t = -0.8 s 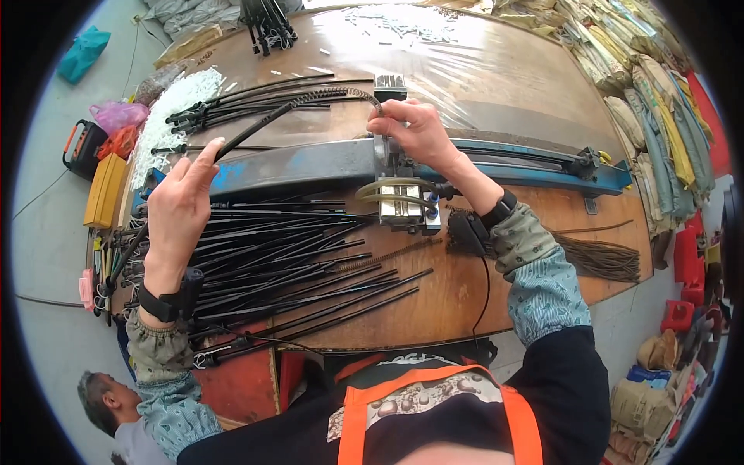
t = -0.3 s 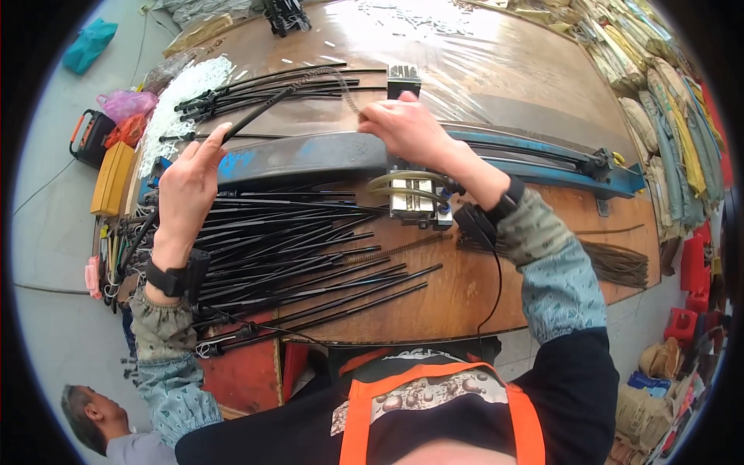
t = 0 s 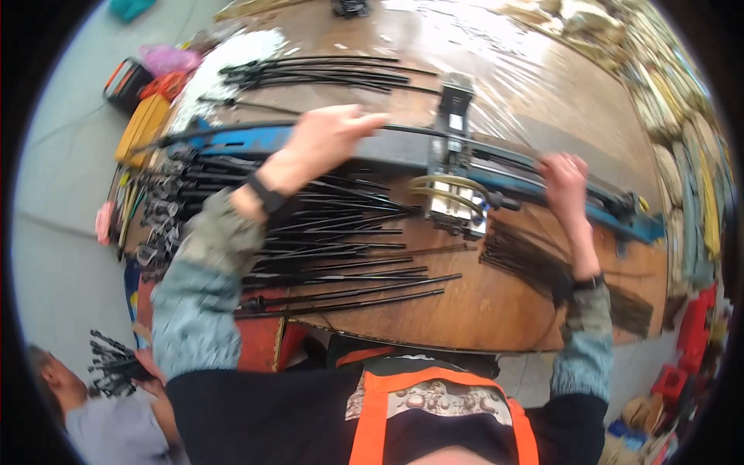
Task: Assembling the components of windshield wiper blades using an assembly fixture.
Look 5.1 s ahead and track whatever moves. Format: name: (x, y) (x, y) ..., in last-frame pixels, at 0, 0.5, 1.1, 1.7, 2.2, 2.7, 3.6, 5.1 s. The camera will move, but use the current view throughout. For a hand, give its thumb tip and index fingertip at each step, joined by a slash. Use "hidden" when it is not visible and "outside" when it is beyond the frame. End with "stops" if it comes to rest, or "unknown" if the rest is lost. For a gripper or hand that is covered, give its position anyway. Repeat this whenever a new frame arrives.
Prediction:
black rod with end fitting: (291, 123) (330, 120) (346, 122) (398, 119) hidden hidden hidden hidden
long coil spring: (500, 145) (512, 158) hidden hidden hidden hidden hidden hidden
black rod with end fitting: (346, 306) (346, 306) (346, 306) (346, 306) (327, 302) (347, 318) (484, 164) (323, 78)
long coil spring: hidden hidden hidden hidden (545, 260) (552, 306) (581, 246) (521, 74)
black valve lever handle: (506, 202) (506, 202) (523, 203) (506, 204) stops
left hand: (365, 130)/(384, 119) (425, 135)/(413, 133) (412, 130)/(403, 131) (393, 117)/(391, 114) (384, 296)/(379, 292) (421, 313)/(421, 306) (530, 199)/(557, 199) (341, 87)/(344, 68)
right hand: (540, 162)/(541, 162) (554, 170)/(555, 170) (516, 213)/(521, 196) (528, 229)/(534, 219) (518, 254)/(514, 248) (469, 299)/(469, 291) (585, 242)/(601, 229) (503, 161)/(505, 150)

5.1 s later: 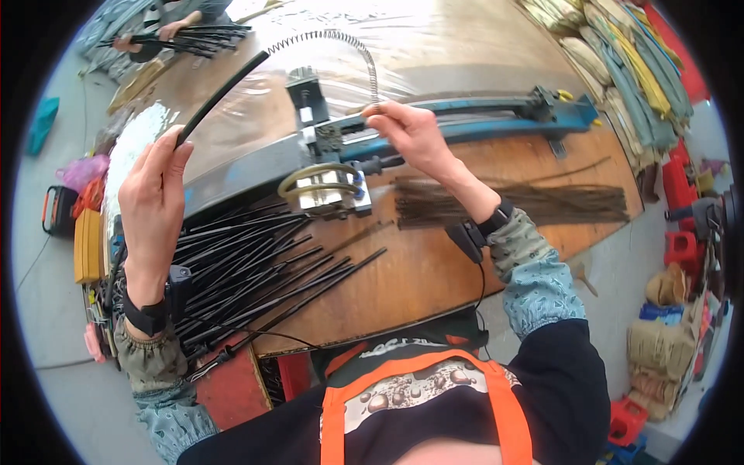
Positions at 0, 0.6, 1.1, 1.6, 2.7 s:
black rod with end fitting: (177, 143) (153, 196) (155, 192) (208, 171) (222, 167)
long coil spring: (332, 35) (245, 67) (239, 75) (407, 114) hidden
left hand: (176, 150)/(173, 133) (159, 197)/(153, 185) (163, 190)/(157, 177) (289, 137)/(281, 137) (282, 141)/(276, 144)
right hand: (371, 123)/(368, 111) (284, 128)/(288, 124) (311, 118)/(318, 115) (450, 101)/(454, 101) (401, 171)/(394, 157)

